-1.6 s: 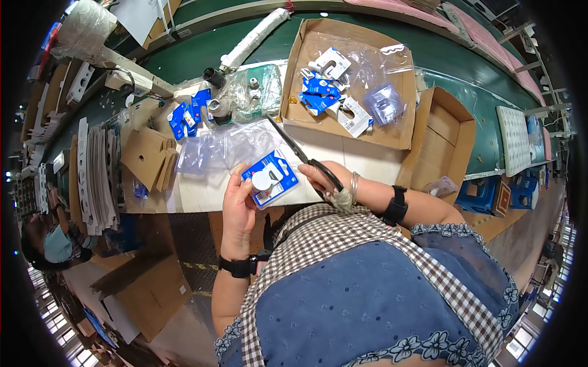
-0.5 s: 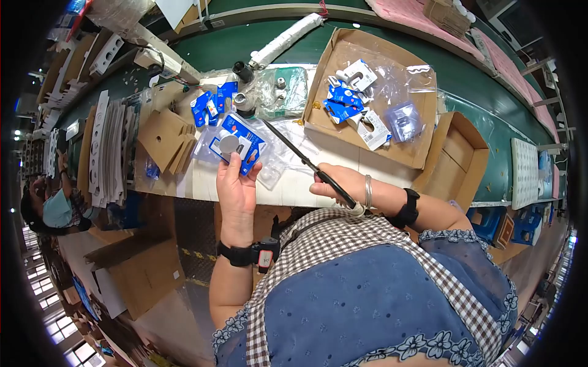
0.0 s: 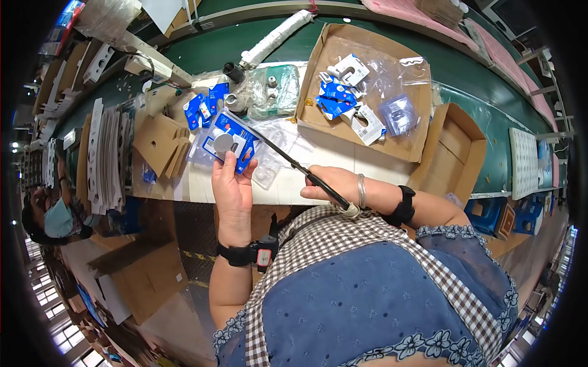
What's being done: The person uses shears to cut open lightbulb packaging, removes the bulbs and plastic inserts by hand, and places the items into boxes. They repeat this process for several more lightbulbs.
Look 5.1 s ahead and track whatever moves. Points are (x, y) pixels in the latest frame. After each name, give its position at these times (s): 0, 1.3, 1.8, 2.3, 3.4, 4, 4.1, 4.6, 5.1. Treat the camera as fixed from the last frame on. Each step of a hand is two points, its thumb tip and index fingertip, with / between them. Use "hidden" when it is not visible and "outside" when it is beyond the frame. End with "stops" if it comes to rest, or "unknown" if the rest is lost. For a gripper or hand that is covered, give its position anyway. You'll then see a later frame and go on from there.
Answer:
black-handled shears: (299, 167) (298, 160) (302, 159) (300, 157) (347, 174) (385, 159) stops
blue printed packaging card: hidden (247, 138) (262, 145) (264, 147) (283, 172) (336, 144) (337, 140) (329, 142) (327, 144)
clear plastic blister shell: hidden (246, 139) (260, 146) (262, 148) (283, 170) (340, 147) (341, 144) (334, 145) (331, 147)
small white lightbulb: hidden (244, 139) (258, 146) (259, 147) (283, 165) (349, 151) (349, 148) (340, 147) (337, 150)
right hand: (299, 193)/(315, 187) (292, 174)/(308, 180) (293, 173)/(309, 185) (291, 168)/(305, 186) (352, 191)/(366, 180) (339, 181)/(335, 126) (340, 171)/(336, 127) (333, 161)/(323, 132) (329, 165)/(320, 137)

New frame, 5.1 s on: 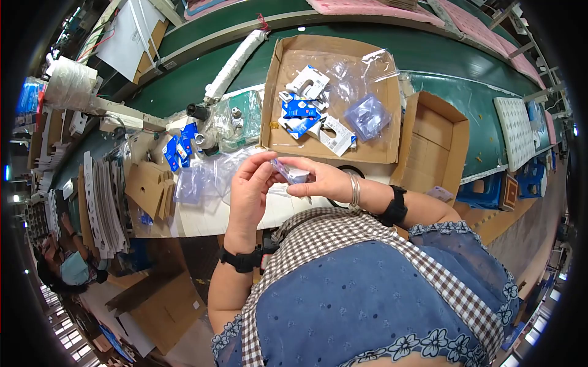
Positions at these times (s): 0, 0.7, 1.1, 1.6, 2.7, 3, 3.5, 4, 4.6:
blue printed packaging card: (287, 171) (278, 173) (282, 183) (293, 181) (289, 180) (301, 161) (296, 164) (291, 164) (298, 122)
clear plastic blister shell: (291, 172) (283, 175) (286, 187) (296, 184) (290, 184) (306, 163) (302, 165) (320, 147) (362, 136)
small white lightbulb: (298, 174) (292, 179) (293, 192) (300, 195) (298, 173) (310, 160) (304, 166) (323, 149) (369, 140)
left hand: (266, 164)/(272, 153) (277, 179)/(259, 148) (266, 175)/(258, 152) (273, 175)/(268, 160) (262, 181)/(266, 175) (284, 172)/(282, 152) (283, 176)/(287, 164) (278, 173)/(280, 166) (284, 131)/(290, 127)
right hand: (290, 191)/(282, 162) (286, 200)/(280, 167) (288, 187)/(272, 176) (305, 174)/(281, 195) (302, 184)/(290, 166) (311, 180)/(305, 140) (310, 181)/(302, 150) (320, 163)/(324, 133) (363, 153)/(372, 128)

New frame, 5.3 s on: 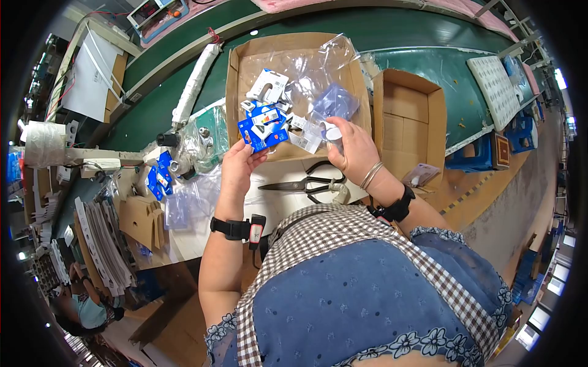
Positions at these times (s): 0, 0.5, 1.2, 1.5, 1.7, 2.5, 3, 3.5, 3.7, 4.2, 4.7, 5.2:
blue printed packaging card: (264, 129) (268, 130) (267, 133) (268, 135) (268, 135) (269, 135) (273, 138) stops
clear plastic blister shell: (323, 131) (324, 133) (320, 135) (318, 136) (317, 136) (317, 137) (315, 140) (315, 144) (306, 159) (302, 182) (295, 187) (291, 197)
small white lightbulb: (333, 134) (333, 135) (331, 138) (329, 139) (329, 139) (329, 141) (327, 144) (326, 147) (318, 161) (312, 185) (307, 189) (295, 196)
left hand: (249, 145)/(256, 137) (255, 148)/(262, 138) (254, 152)/(261, 139) (254, 153)/(261, 139) (253, 153)/(260, 140) (253, 153)/(260, 140) (252, 152)/(258, 139) (248, 157)/(251, 149) (277, 177)/(287, 174) (291, 197)/(298, 190) (281, 200)/(286, 199) (281, 198)/(286, 194)
right hand: (331, 147)/(333, 122) (331, 149)/(334, 123) (329, 152)/(331, 125) (327, 152)/(329, 126) (327, 152)/(329, 127) (326, 154)/(328, 129) (323, 158)/(326, 131) (323, 161)/(324, 137) (319, 177)/(316, 150) (315, 197)/(309, 173) (310, 202)/(304, 177) (299, 213)/(292, 180)

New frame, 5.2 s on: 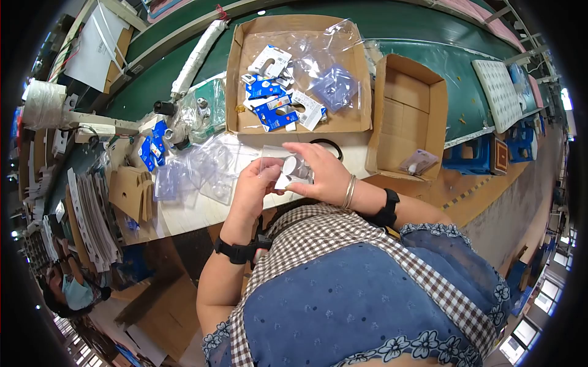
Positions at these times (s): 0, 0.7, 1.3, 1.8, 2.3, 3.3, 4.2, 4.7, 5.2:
clear plastic blister shell: (287, 168) (270, 173) (293, 151) (318, 137) (362, 133) hidden hidden hidden hidden
small white lightbulb: (291, 167) (276, 172) (289, 150) (313, 137) hidden hidden hidden hidden hidden
blue lightbulb blister pack: (419, 162) (419, 162) (419, 162) (419, 162) (419, 162) (414, 153) (324, 125) (293, 133) (246, 158)
left hand: (276, 169)/(282, 165) (262, 170)/(248, 168) (285, 157)/(281, 144) (313, 142)/(307, 131) (312, 104)/(308, 97) (238, 169)/(241, 164) (218, 183)/(221, 177) (184, 191)/(180, 187) (217, 159)/(225, 145)
right hand: (294, 185)/(290, 148) (290, 163)/(288, 160) (310, 148)/(310, 154) (334, 127)/(329, 134) (374, 135)/(372, 139) (421, 148)/(422, 144) (341, 111)/(334, 107) (314, 131)/(299, 126) (276, 148)/(247, 143)

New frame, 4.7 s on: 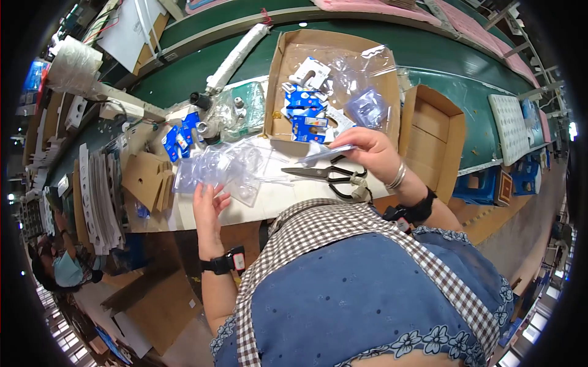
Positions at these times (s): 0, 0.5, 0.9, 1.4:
blue lightbulb blister pack: (328, 152) (284, 169) (278, 162) (282, 161)
left hand: (211, 186)/(205, 181) (257, 164)/(265, 152) (253, 160)/(257, 151) (244, 160)/(260, 152)
right hand: (348, 154)/(336, 148) (315, 166)/(294, 158) (315, 158)/(300, 141) (315, 155)/(304, 142)

